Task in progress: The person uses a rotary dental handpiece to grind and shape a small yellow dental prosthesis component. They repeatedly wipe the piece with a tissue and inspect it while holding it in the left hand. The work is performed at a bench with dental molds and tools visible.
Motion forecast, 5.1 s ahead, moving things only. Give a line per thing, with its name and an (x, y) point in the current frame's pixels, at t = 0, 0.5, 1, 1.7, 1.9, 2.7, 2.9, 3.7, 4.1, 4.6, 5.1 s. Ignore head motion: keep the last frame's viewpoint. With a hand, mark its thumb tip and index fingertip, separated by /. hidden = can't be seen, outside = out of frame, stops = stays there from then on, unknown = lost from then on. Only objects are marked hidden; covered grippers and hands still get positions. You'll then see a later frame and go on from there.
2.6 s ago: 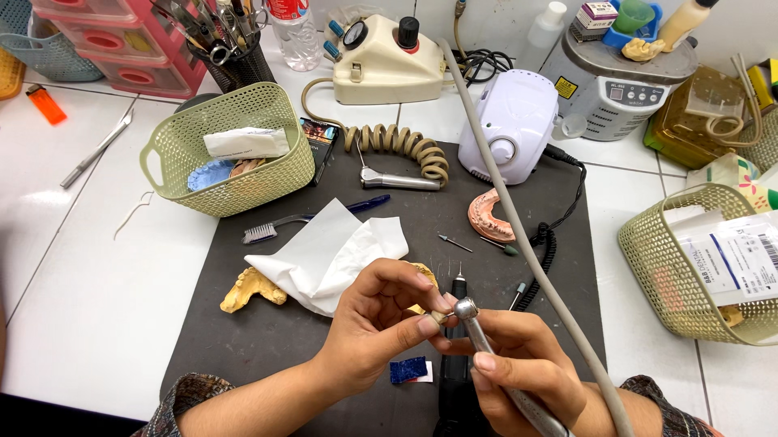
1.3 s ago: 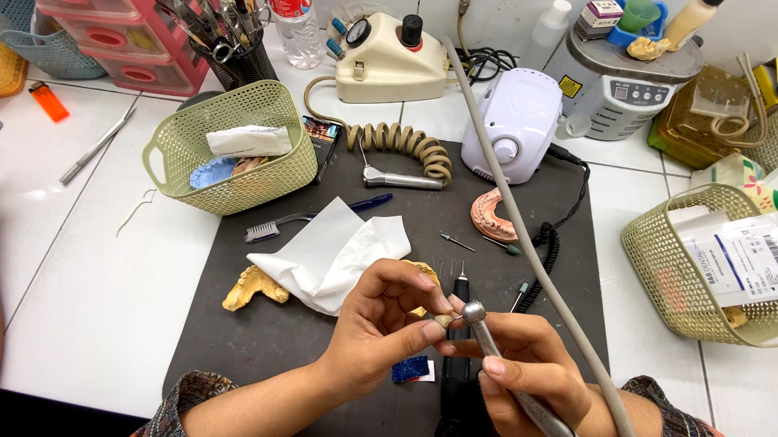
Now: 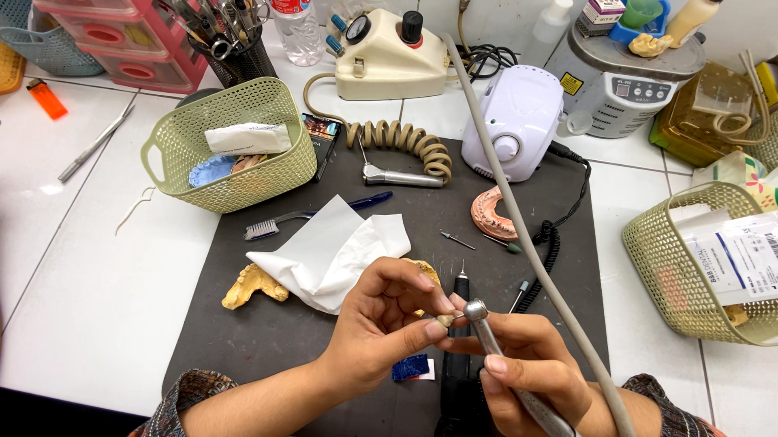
small yellowish dental crown: (445, 319) (444, 318) (445, 317) (444, 318) (444, 317) (426, 312) (414, 296) (402, 277) (400, 277) (382, 266) (373, 268)
silver dental handpiece with grey hose: (506, 368) (503, 368) (503, 371) (503, 369) (502, 369) (539, 387) (648, 317) outside outside (727, 381) (722, 373)
left hand: (435, 328)/(426, 286) (437, 327)/(425, 286) (436, 328)/(427, 287) (435, 326)/(426, 285) (433, 323)/(426, 285) (414, 321)/(408, 280) (404, 303)/(400, 267) (393, 281)/(393, 254) (392, 281)/(392, 254) (372, 264)/(382, 250) (364, 259)/(378, 252)
right hand: (491, 367)/(494, 354) (489, 366)/(489, 353) (488, 368)/(489, 356) (490, 365)/(491, 357) (488, 365)/(488, 358) (519, 368)/(523, 349) (643, 305)/(629, 285) outside outside (753, 353)/(733, 384) (735, 344)/(727, 376)

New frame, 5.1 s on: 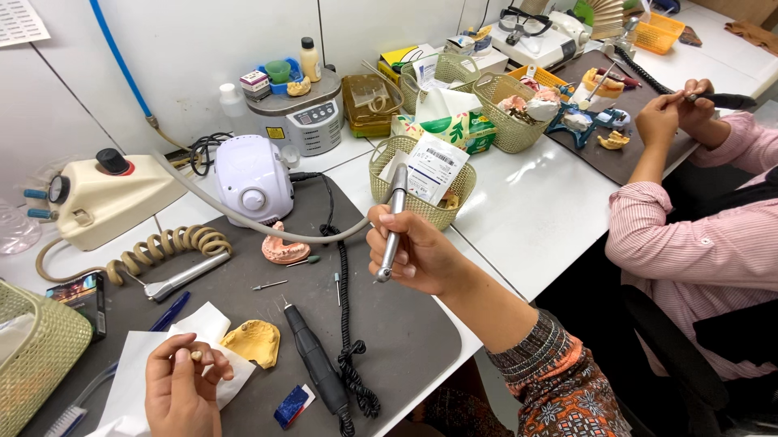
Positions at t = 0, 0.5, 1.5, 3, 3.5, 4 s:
small yellowish dental crown: (196, 356) (222, 343) (551, 212) (532, 211) (472, 266) (281, 389)
silver dental handpiece with grey hose: (393, 234) (388, 222) hidden hidden (357, 236) (357, 243)
left hand: (181, 355)/(191, 340) (215, 350)/(202, 325) (556, 217)/(537, 195) (534, 213)/(518, 195) (462, 282)/(441, 245) (277, 404)/(226, 362)

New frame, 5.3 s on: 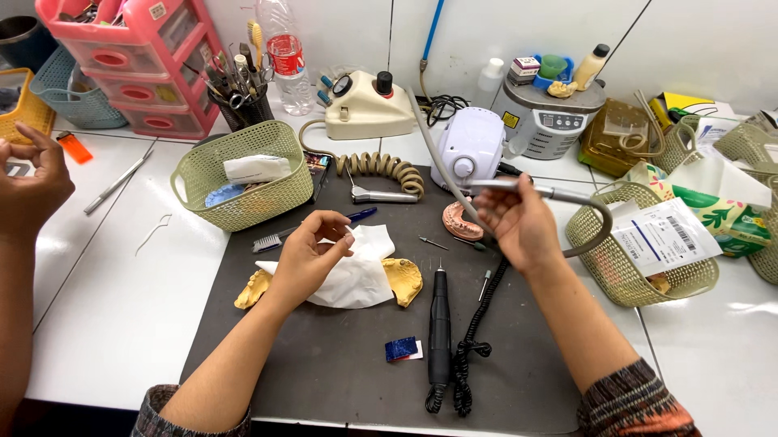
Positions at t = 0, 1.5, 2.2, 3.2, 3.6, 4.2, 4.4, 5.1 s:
silver dental handpiece with grey hose: (525, 188) (515, 123) (502, 130) stops
crumpled white tissue: (350, 273) (350, 273) (350, 273) (368, 254) (370, 254) (375, 253) (371, 258) (365, 271)
left hand: (350, 239)/(348, 225) (345, 240)/(343, 223) (345, 236)/(343, 220) (355, 252)/(355, 228) (359, 252)/(356, 226) (352, 256)/(355, 248) (349, 258)/(352, 251) (356, 267)/(347, 236)
right hand: (526, 178)/(500, 186) (503, 127)/(519, 125) (485, 158)/(514, 146) (374, 262)/(360, 244) (377, 251)/(371, 235) (378, 250)/(375, 238) (375, 255)/(372, 244) (376, 262)/(376, 251)

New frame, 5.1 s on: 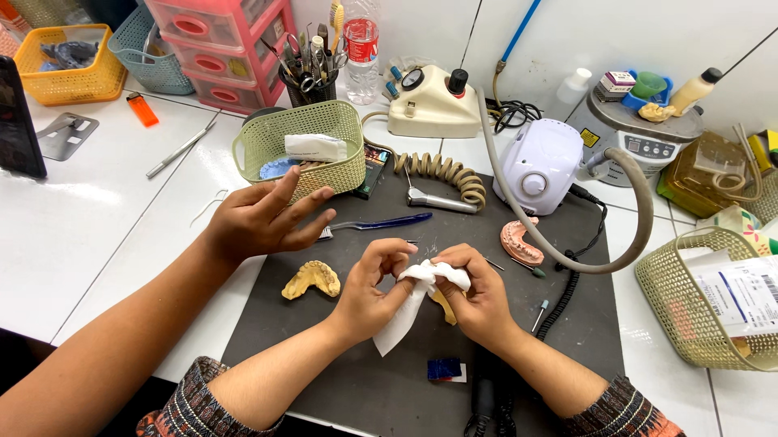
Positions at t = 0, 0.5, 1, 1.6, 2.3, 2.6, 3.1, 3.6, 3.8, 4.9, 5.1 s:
crumpled white tissue: (421, 285) (430, 278) (430, 273) (439, 264) (428, 286) (428, 287) (433, 283) (428, 295) (423, 298) stops
left hand: (415, 282)/(413, 249) (422, 282)/(422, 246) (419, 271)/(423, 247) (419, 276)/(420, 248) (419, 271)/(419, 243) (422, 272)/(422, 242) (414, 264)/(413, 238) (415, 267)/(416, 238) (418, 270)/(417, 237) stops

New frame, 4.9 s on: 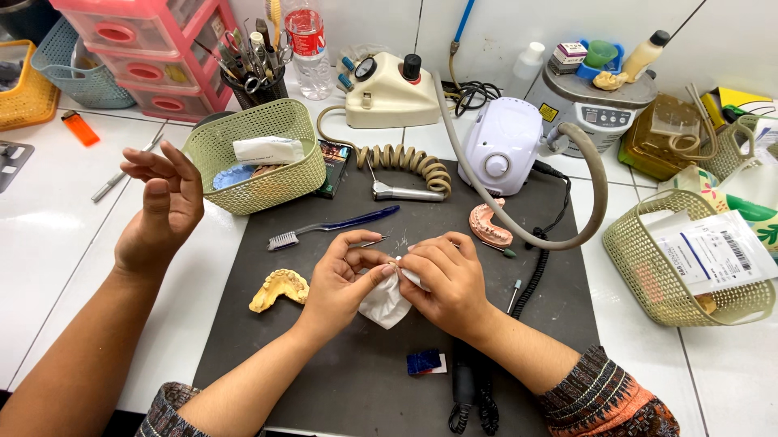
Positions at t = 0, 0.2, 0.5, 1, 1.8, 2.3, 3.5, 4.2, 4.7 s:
small yellowish dental crown: (394, 263) (393, 261) (378, 253) (371, 247) hidden hidden hidden (362, 242) (382, 256)
crumpled white tissue: (389, 297) (391, 294) (384, 304) (413, 240) (384, 292) stops
yellow toothbrush: (276, 23) (276, 23) (276, 23) (276, 23) (276, 23) (276, 23) outside (459, 281) (450, 275)
left hand: (387, 270)/(379, 237) (385, 268)/(376, 232) (369, 254)/(363, 223) (361, 250)/(353, 217) (357, 239)/(351, 219) (373, 247)/(368, 226) (373, 252)/(371, 231) (355, 243)/(352, 223) (370, 260)/(372, 233)
right hand: (399, 274)/(405, 261) (401, 268)/(408, 256) (411, 257)/(419, 251) (439, 220)/(451, 208) (377, 227)/(368, 198) (303, 75)/(298, 51) outside (435, 279)/(410, 258) (434, 279)/(417, 261)

